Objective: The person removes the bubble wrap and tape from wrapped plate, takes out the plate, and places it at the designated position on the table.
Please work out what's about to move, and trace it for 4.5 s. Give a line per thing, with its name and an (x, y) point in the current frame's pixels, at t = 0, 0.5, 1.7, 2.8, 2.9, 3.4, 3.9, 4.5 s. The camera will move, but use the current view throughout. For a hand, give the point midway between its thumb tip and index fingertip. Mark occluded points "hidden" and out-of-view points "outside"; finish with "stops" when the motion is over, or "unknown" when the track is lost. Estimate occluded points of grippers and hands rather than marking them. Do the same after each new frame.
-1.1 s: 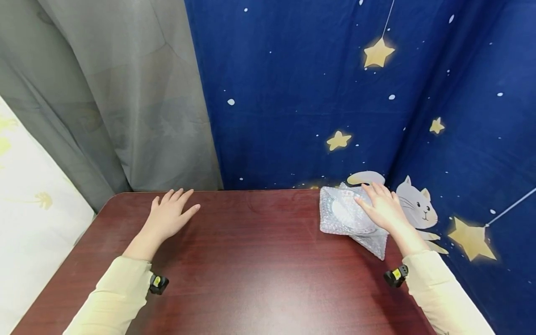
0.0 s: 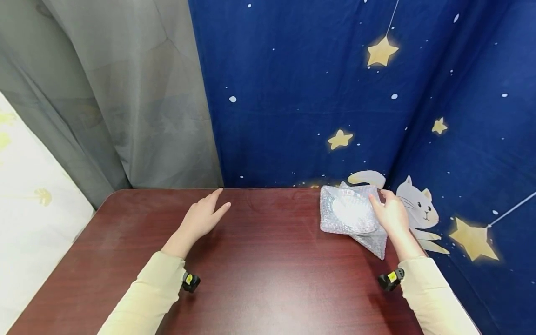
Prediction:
left hand: (220, 196) (232, 198) (261, 202) (284, 204) (286, 203) (295, 208) (306, 209) (311, 212)
right hand: (374, 193) (377, 197) (381, 207) (381, 212) stops

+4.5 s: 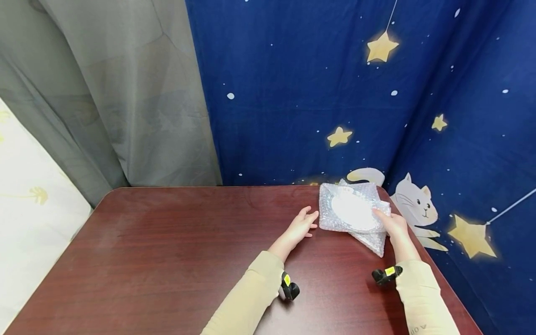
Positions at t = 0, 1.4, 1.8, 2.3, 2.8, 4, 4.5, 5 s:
clear bubble wrap sheet: (350, 207) (351, 207) (352, 207) (351, 207) (350, 207) (346, 206) (341, 206) (334, 207)
white plate with green lettered rim: (352, 207) (352, 207) (353, 207) (352, 206) (350, 207) (347, 205) (342, 205) (334, 206)
right hand: (378, 213) (375, 215) (376, 216) (374, 216) (374, 217) (373, 211) (371, 211) (364, 211)

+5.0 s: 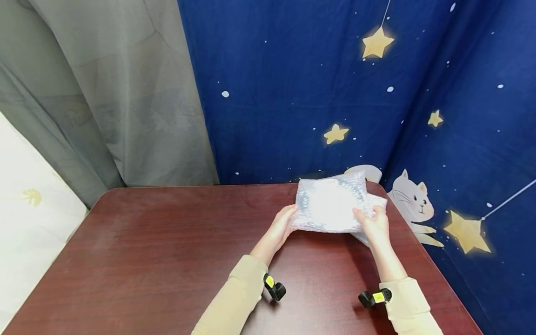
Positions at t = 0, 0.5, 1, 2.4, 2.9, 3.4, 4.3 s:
clear bubble wrap sheet: (331, 205) (321, 206) (310, 210) (280, 219) (272, 219) (267, 218) (266, 219)
white plate with green lettered rim: (331, 204) (321, 206) (311, 210) (280, 219) (272, 219) (269, 218) (268, 220)
left hand: (293, 207) (285, 210) (274, 216) (246, 227) (239, 227) (235, 227) (234, 226)
right hand: (361, 209) (347, 211) (334, 216) (302, 227) (293, 225) (288, 223) (289, 221)

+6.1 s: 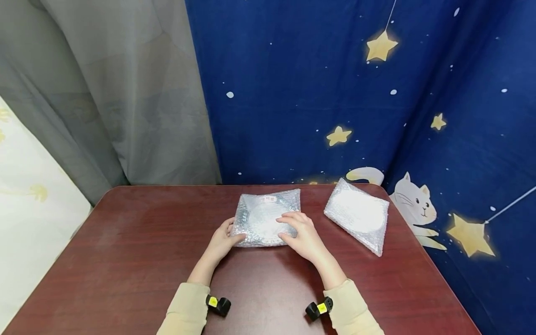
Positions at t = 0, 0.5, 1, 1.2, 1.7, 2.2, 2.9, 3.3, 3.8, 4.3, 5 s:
right hand: (273, 229) (266, 230) (262, 233) (261, 234) (262, 236) (264, 236) (266, 227) (273, 220) (283, 214) stops

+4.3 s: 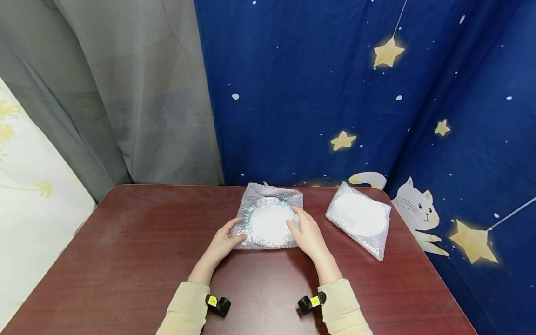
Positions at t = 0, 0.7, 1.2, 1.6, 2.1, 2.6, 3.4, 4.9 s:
left hand: (240, 226) (237, 225) (240, 229) (239, 228) (238, 227) (237, 226) (225, 221) (203, 223)
right hand: (285, 213) (286, 212) (286, 218) (284, 228) (288, 233) (288, 234) (286, 231) (300, 229)

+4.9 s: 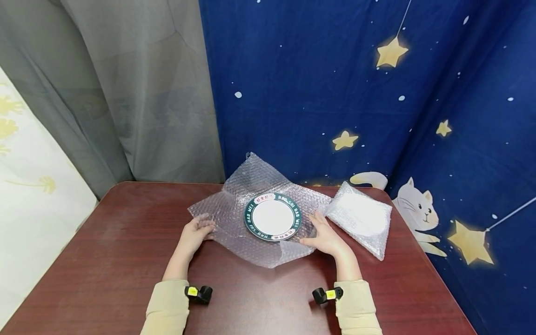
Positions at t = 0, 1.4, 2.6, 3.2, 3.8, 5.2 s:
left hand: (205, 221) (190, 218) (199, 224) (201, 228) (213, 228) (246, 223)

